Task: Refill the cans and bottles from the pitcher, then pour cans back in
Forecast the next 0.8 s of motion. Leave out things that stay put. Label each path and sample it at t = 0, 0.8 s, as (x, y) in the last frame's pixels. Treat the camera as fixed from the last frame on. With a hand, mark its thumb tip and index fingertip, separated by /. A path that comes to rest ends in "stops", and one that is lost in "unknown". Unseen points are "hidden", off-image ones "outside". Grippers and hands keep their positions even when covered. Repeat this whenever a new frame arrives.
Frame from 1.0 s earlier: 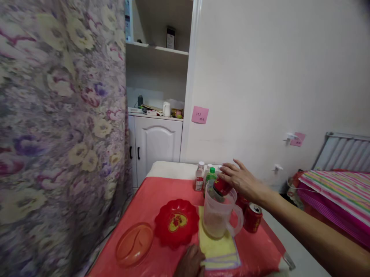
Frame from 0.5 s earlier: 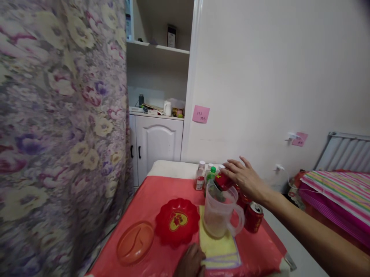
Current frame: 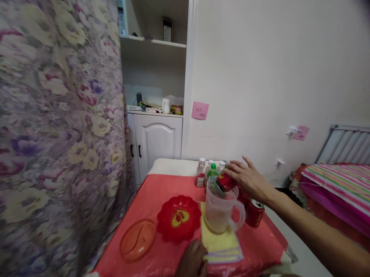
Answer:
red drink can: (227, 182) (249, 177)
right hand: (235, 177)/(223, 171) (247, 187)/(248, 166)

